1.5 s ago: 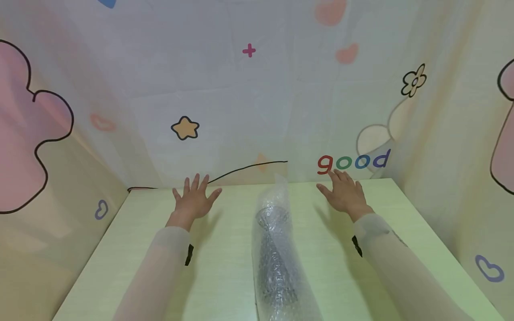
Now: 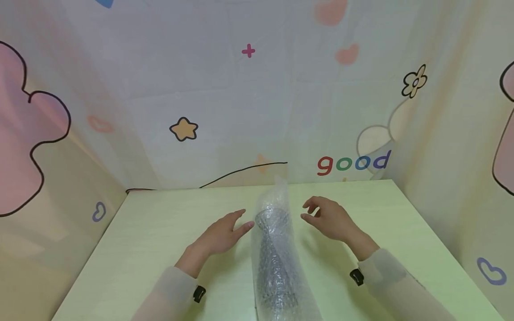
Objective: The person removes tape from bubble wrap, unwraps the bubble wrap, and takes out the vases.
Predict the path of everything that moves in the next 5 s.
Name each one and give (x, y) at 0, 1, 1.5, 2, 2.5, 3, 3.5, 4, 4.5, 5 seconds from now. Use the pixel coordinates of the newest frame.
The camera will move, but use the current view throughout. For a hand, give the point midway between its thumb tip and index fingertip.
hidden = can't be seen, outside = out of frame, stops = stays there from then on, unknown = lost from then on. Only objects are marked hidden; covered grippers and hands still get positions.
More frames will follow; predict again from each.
left hand: (252, 213) (263, 227) (266, 226) stops
right hand: (302, 211) (282, 228) (280, 229) (282, 228) (282, 228) (281, 226) (280, 225) (279, 224) (277, 223) (275, 221)

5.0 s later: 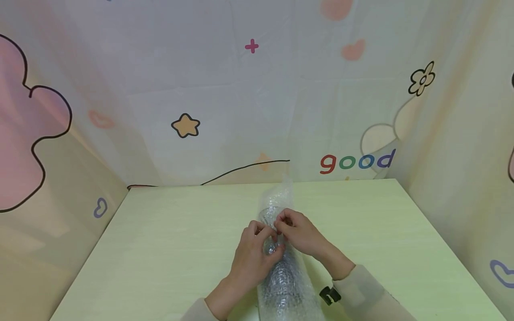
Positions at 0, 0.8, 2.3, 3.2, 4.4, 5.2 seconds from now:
left hand: (282, 239) (281, 236) (279, 229) (278, 228) (274, 224) (274, 224)

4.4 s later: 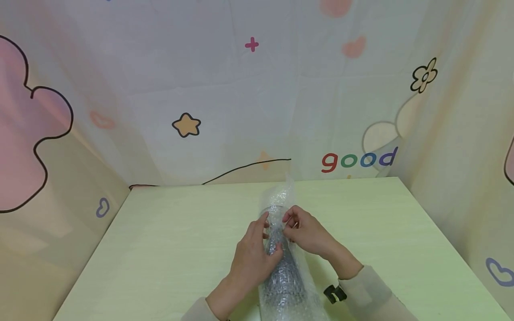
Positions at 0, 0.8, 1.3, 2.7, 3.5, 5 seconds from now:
right hand: (286, 223) (286, 222) (290, 219) (295, 215) (296, 214) (300, 214)

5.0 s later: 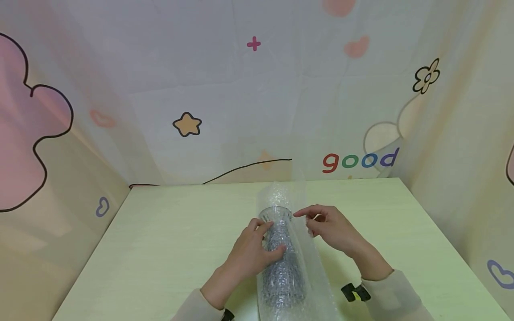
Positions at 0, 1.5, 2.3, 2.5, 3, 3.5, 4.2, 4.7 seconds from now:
clear bubble wrap sheet: (291, 253) (295, 252) (297, 252) (298, 252) stops
right hand: (302, 215) (311, 218) (319, 220) (320, 221) (323, 222) (325, 223) (328, 226) (331, 228)

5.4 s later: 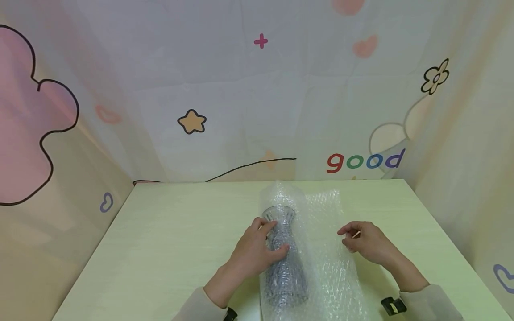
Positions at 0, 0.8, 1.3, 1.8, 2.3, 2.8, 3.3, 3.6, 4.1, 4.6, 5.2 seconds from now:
right hand: (338, 233) (338, 238) (339, 241) (338, 242) (339, 242) (338, 242) (337, 245) (336, 246) (336, 246) (336, 245) (331, 243)

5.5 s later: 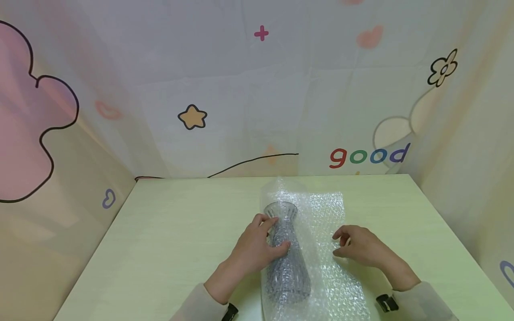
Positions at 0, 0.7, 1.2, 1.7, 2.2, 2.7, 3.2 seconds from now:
right hand: (331, 241) (319, 245) (313, 245) (305, 243) (305, 240) (301, 241) (300, 240)

